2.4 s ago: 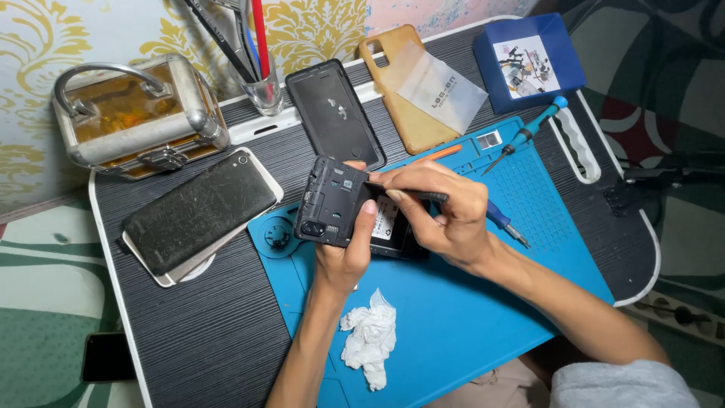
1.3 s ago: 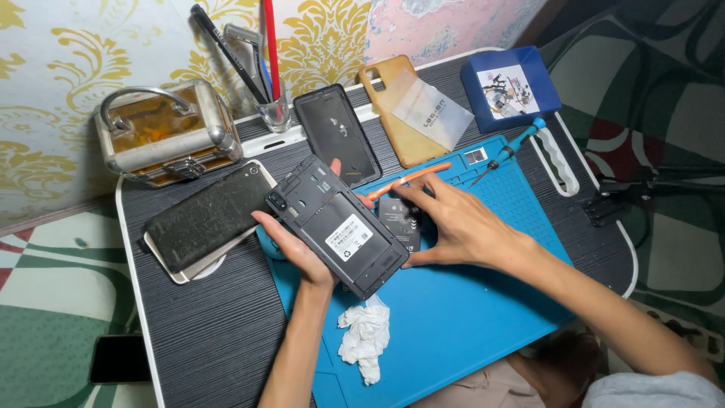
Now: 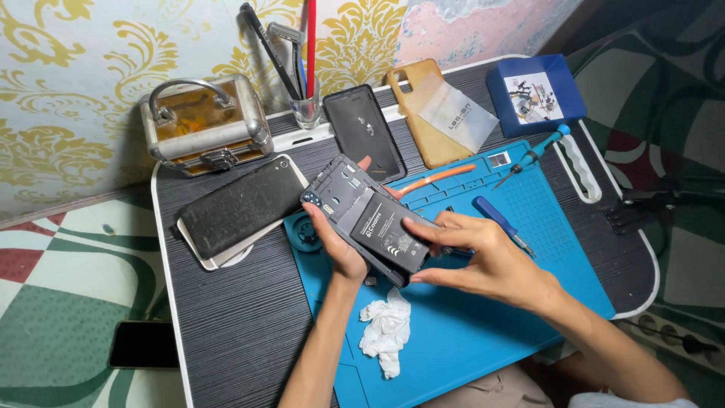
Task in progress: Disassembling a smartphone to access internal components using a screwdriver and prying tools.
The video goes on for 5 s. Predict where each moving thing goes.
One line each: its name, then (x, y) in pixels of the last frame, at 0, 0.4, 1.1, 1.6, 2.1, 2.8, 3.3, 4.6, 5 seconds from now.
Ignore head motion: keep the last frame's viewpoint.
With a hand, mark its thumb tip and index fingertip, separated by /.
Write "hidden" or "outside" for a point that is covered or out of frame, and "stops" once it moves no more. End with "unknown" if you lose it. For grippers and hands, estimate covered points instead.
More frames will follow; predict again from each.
black smartphone with back cover removed: (368, 221) (370, 222) (382, 226) (382, 222) (378, 219) (386, 208) (390, 212) (405, 204) (408, 205)
black phone battery: (393, 233) (383, 235) (394, 238) (395, 235) (389, 232) (394, 222) (396, 225) (411, 214) (412, 216)
thin black pry tool: (447, 218) (450, 221) (454, 227) (454, 221) hidden hidden (458, 225) (479, 219) (481, 223)
left hand: (302, 206)/(364, 158) (315, 204)/(380, 161) (344, 197)/(394, 169) (390, 218)/(408, 191) (395, 219)/(406, 190) (405, 197)/(385, 184) (401, 197)/(379, 177) (430, 251)/(388, 169) (433, 252)/(382, 173)
right hand: (417, 273)/(402, 222) (402, 259)/(391, 225) (420, 278)/(408, 260) (407, 264)/(402, 247) (405, 263)/(394, 242) (411, 255)/(421, 185) (433, 244)/(422, 231) (443, 241)/(436, 227) (436, 240)/(429, 233)

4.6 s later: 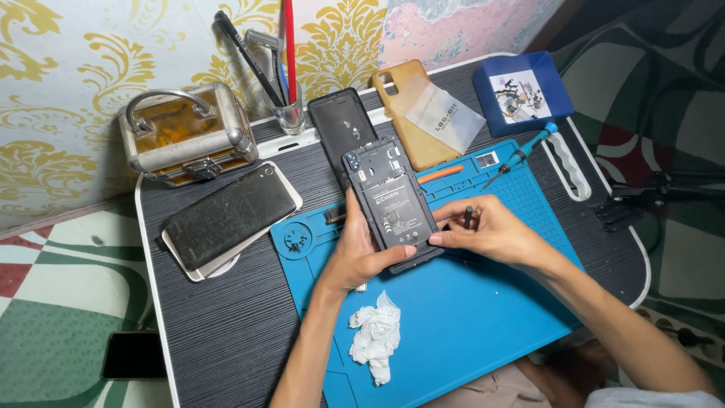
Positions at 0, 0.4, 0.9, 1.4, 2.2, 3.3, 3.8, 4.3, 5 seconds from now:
black smartphone with back cover removed: (392, 205) (395, 207) (395, 205) (415, 209) (425, 199) (413, 187) (397, 201) (390, 209) (372, 202)
black phone battery: (398, 215) (399, 217) (400, 216) (420, 221) (430, 209) (418, 198) (405, 216) (394, 223) (378, 220)
thin black pry tool: (468, 219) (469, 223) (475, 226) (487, 235) (497, 228) (483, 217) (474, 233) (465, 242) hidden
left hand: (418, 253)/(374, 170) (420, 254)/(368, 174) (421, 254)/(367, 171) (430, 270)/(402, 178) (433, 252)/(422, 183) (421, 235)/(400, 180) (409, 220)/(379, 167) (410, 221)/(377, 170) (336, 205)/(358, 210)
right hand: (432, 242)/(425, 227) (424, 241)/(418, 234) (429, 243)/(429, 238) (448, 262)/(442, 242) (460, 242)/(461, 243) (442, 226)/(448, 225) (432, 250)/(427, 204) (423, 253)/(418, 207) (400, 251)/(394, 210)

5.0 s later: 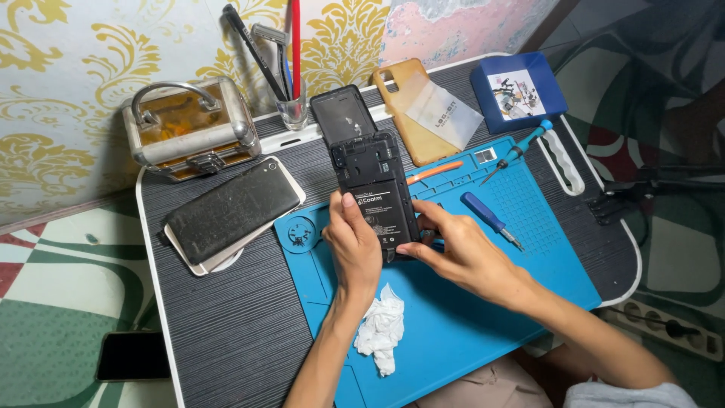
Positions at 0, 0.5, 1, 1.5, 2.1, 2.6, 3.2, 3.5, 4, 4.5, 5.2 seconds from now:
black phone battery: (379, 214) (383, 208) (382, 201) (391, 206) (391, 212) (388, 207) (386, 203) (389, 202) (389, 205) (385, 207) (384, 213)
left hand: (339, 200)/(360, 206) (360, 195)/(367, 207) (352, 200)/(359, 184) (352, 193)/(371, 169) (347, 192)/(374, 180) (356, 191)/(378, 182) (361, 192)/(369, 182) (362, 194)/(365, 178) (368, 195)/(375, 182) (368, 186)/(381, 177) (350, 197)/(367, 206)
right hand: (402, 244)/(396, 204) (409, 243)/(404, 202) (413, 232)/(413, 182) (420, 226)/(411, 226) (422, 230)/(416, 221) (413, 231)/(409, 222) (410, 224)/(403, 211) (413, 226)/(402, 201) (408, 230)/(402, 207) (405, 234)/(399, 210) (409, 241)/(420, 179)

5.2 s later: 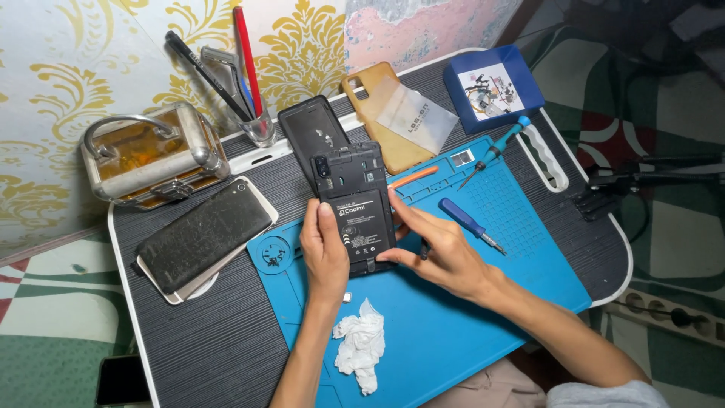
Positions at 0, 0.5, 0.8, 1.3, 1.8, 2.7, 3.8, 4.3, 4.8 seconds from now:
black smartphone with back cover removed: (356, 209) (357, 213) (361, 214) (365, 209) (369, 210) (381, 203) (391, 187) (390, 185) (370, 207)
black phone battery: (359, 224) (362, 230) (366, 232) (372, 225) (376, 226) (386, 216) (395, 199) (394, 198) (375, 220)
thin black pry tool: (425, 249) (426, 261) (434, 259) (448, 252) (453, 249) hidden (446, 219) (447, 215) hidden
left hand: (322, 211)/(342, 218) (318, 210)/(341, 233) (328, 211)/(345, 239) (338, 208)/(353, 191) (341, 209)/(353, 193) (399, 250)/(373, 187) (391, 231)/(392, 213) (391, 230)/(391, 214) (356, 209)/(359, 196)
right hand: (384, 253)/(388, 190) (390, 256)/(390, 202) (391, 262)/(398, 198) (399, 255)/(404, 194) (401, 255)/(404, 198) (408, 250)/(412, 190) (405, 233)/(401, 188) (405, 234)/(402, 188) (399, 255)/(391, 199)

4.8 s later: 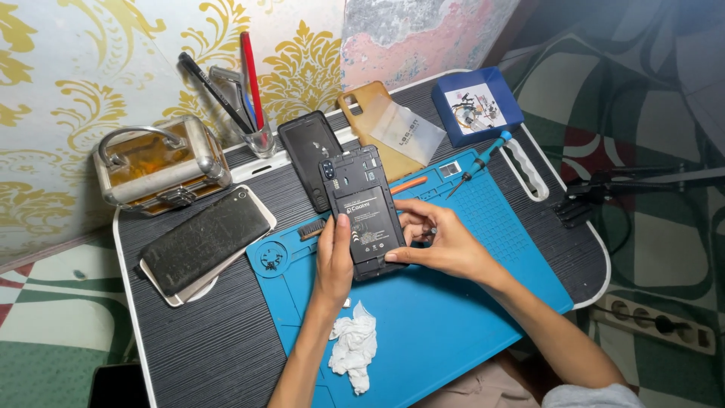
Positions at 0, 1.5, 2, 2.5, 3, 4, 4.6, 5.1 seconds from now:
black phone battery: (368, 224) (369, 216) (373, 216) (376, 215) (373, 220) (376, 219) (374, 218) (377, 212)
thin black pry tool: hidden (433, 260) hidden hidden hidden (436, 233) (434, 236) hidden
left hand: (350, 213)/(353, 203) (340, 216)/(351, 194) (362, 240)/(369, 199) (379, 241)/(369, 196) (375, 254)/(366, 198) (386, 267)/(371, 206) (373, 251)/(362, 201) (375, 249)/(365, 191)
right hand: (391, 258)/(383, 205) (392, 240)/(388, 223) (393, 237)/(396, 207) (388, 252)/(384, 187) (394, 255)/(389, 248) (390, 236)/(392, 239) (389, 228)/(390, 230) (388, 237)/(390, 235)

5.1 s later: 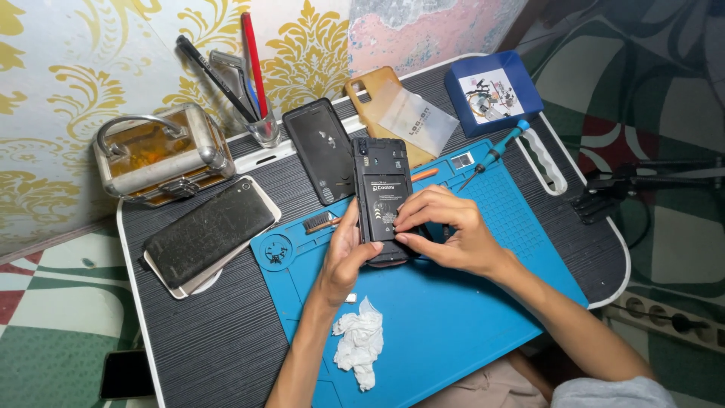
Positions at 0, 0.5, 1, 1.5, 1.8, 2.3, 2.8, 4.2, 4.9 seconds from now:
black smartphone with back cover removed: (383, 203) (415, 260) (411, 187) (374, 210) (373, 213) (379, 214) (381, 216) (369, 216) (371, 215)
black phone battery: (385, 209) (405, 264) (405, 184) (377, 209) (376, 215) (385, 220) (390, 222) (374, 223) (373, 223)
thin black pry tool: hidden hidden hidden hidden hidden (442, 189) (441, 190) (442, 229) (447, 210)
left hand: (382, 247)/(372, 186) (375, 262)/(397, 236) (342, 213)/(376, 185) (343, 199)/(350, 176) (347, 199)/(353, 174) (362, 203)/(365, 182) (367, 207)/(373, 189) (339, 211)/(358, 193) (342, 210)/(360, 190)
right hand: (396, 235)/(398, 233) (394, 262)/(388, 228) (409, 176)/(413, 157) (400, 176)/(380, 171) (392, 185)/(374, 178) (398, 193)/(389, 193) (407, 200)/(400, 200) (389, 213)/(387, 198) (393, 210)/(390, 201)

